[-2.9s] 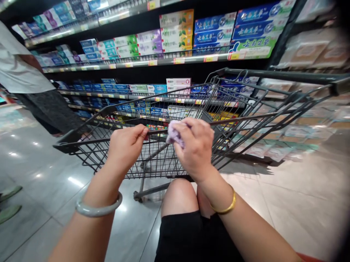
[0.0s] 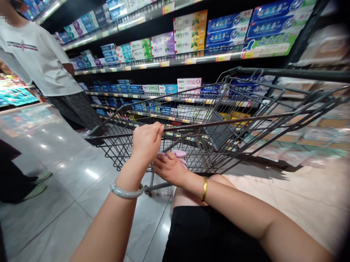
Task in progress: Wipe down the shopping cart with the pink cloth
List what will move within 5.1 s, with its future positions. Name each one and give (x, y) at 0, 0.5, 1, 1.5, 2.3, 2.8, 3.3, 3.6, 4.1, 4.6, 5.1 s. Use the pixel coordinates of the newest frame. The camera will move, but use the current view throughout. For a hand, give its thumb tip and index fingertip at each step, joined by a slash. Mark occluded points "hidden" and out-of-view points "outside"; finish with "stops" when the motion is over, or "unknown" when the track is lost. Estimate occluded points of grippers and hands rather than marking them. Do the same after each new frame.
black wire shopping cart: (189, 132) (189, 131) (187, 131) (186, 132) (181, 134) (181, 134) (179, 133) (176, 135) (172, 138) (177, 135) (179, 134)
pink cloth: (176, 156) (173, 135) (169, 135) (162, 141) (159, 137) (155, 129) (149, 137) (148, 148) (153, 147) (160, 164) (159, 162)
left hand: (163, 127)/(161, 135) (144, 128)/(145, 133) (139, 129)/(138, 137) (132, 131)/(135, 136) (128, 132)/(132, 136) (120, 134)/(124, 141) (121, 135)/(124, 142) (121, 133)/(125, 140) (120, 132)/(124, 139) (122, 132)/(127, 139) (122, 132)/(127, 138)
right hand: (155, 166)/(153, 166) (156, 148)/(151, 145) (148, 145)/(146, 142) (139, 148)/(136, 146) (130, 147)/(128, 146) (120, 141)/(118, 137) (121, 147)/(115, 143) (126, 161)/(123, 160) (130, 163)/(127, 162) (141, 175)/(140, 175) (139, 175)/(138, 174)

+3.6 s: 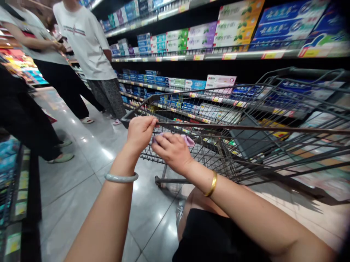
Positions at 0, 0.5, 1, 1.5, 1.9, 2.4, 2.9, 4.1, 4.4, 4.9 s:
black wire shopping cart: (212, 132) (207, 134) (213, 132) (214, 132) (213, 131) (214, 132) (218, 131) (211, 135) (204, 137) (204, 137)
pink cloth: (179, 140) (183, 140) (184, 159) (183, 157) (173, 149) (171, 142) (181, 141) (231, 122) (246, 131) (259, 137)
left hand: (156, 119)/(157, 127) (156, 118)/(156, 126) (159, 118)/(159, 127) (158, 118)/(159, 125) (158, 118)/(157, 127) (157, 119)/(157, 126) (157, 120)/(161, 123) (150, 132)/(155, 133) (154, 144)/(162, 145) (195, 162)/(190, 151)
right hand: (157, 148)/(153, 146) (159, 152)/(155, 150) (165, 165)/(163, 165) (163, 165)/(161, 164) (150, 159)/(149, 158) (146, 156)/(144, 156) (156, 148)/(156, 149) (227, 128)/(226, 116) (249, 127)/(245, 113) (256, 131)/(252, 118)

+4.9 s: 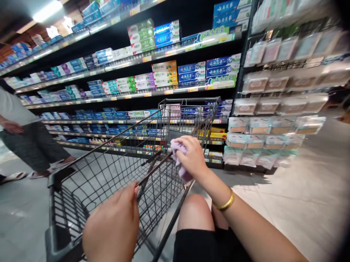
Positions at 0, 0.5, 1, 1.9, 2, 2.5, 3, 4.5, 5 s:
black wire shopping cart: (139, 171) (148, 165) (151, 170) (151, 172) (151, 174) (146, 175) (130, 175) (149, 152) (155, 148)
pink cloth: (179, 156) (175, 166) (187, 158) (190, 181) (191, 181) (185, 169) (188, 178) (190, 160) (195, 151)
left hand: (133, 195)/(135, 185) (162, 191)/(168, 170) (176, 231)/(170, 206) (197, 247)/(179, 224) (199, 244)/(179, 225) (192, 213)/(174, 206) (188, 184)/(173, 181) (194, 133)/(190, 134) (195, 132)/(193, 138)
right hand: (177, 152)/(172, 145) (175, 162)/(166, 154) (184, 159)/(176, 153) (187, 178)/(178, 169) (188, 179)/(179, 169) (182, 167)/(175, 159) (187, 172)/(183, 163) (193, 148)/(194, 147) (199, 140)/(200, 138)

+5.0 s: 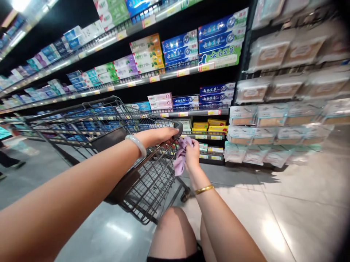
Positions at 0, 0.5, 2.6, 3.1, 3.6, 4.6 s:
black wire shopping cart: (120, 156) (122, 150) (129, 144) (130, 144) (132, 144) (129, 144)
pink cloth: (181, 155) (181, 157) (184, 149) (188, 147) (196, 157) (189, 158)
left hand: (179, 131)/(178, 139) (187, 126)/(181, 134) (189, 130)/(184, 128) (191, 129)/(187, 125) (193, 125)/(186, 124) (191, 133)/(185, 136)
right hand: (186, 141)/(188, 138) (186, 141)/(188, 135) (185, 139)/(187, 134) (191, 136)/(192, 132) (196, 141)/(197, 140) (190, 145)/(194, 143)

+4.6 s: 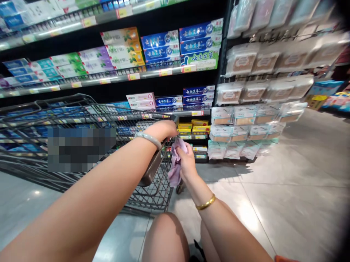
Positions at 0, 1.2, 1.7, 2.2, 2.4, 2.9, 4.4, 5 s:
black wire shopping cart: (104, 154) (102, 156) (104, 155) (100, 158) (98, 157) (98, 159) (117, 152) (109, 155)
pink cloth: (176, 162) (175, 159) (178, 165) (175, 158) (173, 156) (174, 159) hidden (192, 144)
left hand: (177, 136)/(171, 139) (178, 135)/(171, 138) (179, 135)/(171, 139) (180, 136)/(171, 139) (179, 136)/(172, 137) (179, 138)/(170, 136) (183, 140)/(182, 130) (186, 141)/(185, 132)

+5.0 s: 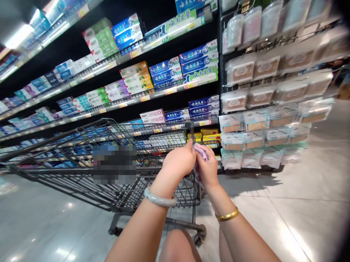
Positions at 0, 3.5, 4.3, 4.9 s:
black wire shopping cart: (127, 169) (129, 170) (123, 186) (116, 196)
pink cloth: (200, 155) hidden (219, 160) (216, 165)
left hand: (193, 152)/(192, 143) (206, 155)/(198, 138) (223, 150)/(211, 136) (218, 149)/(205, 155)

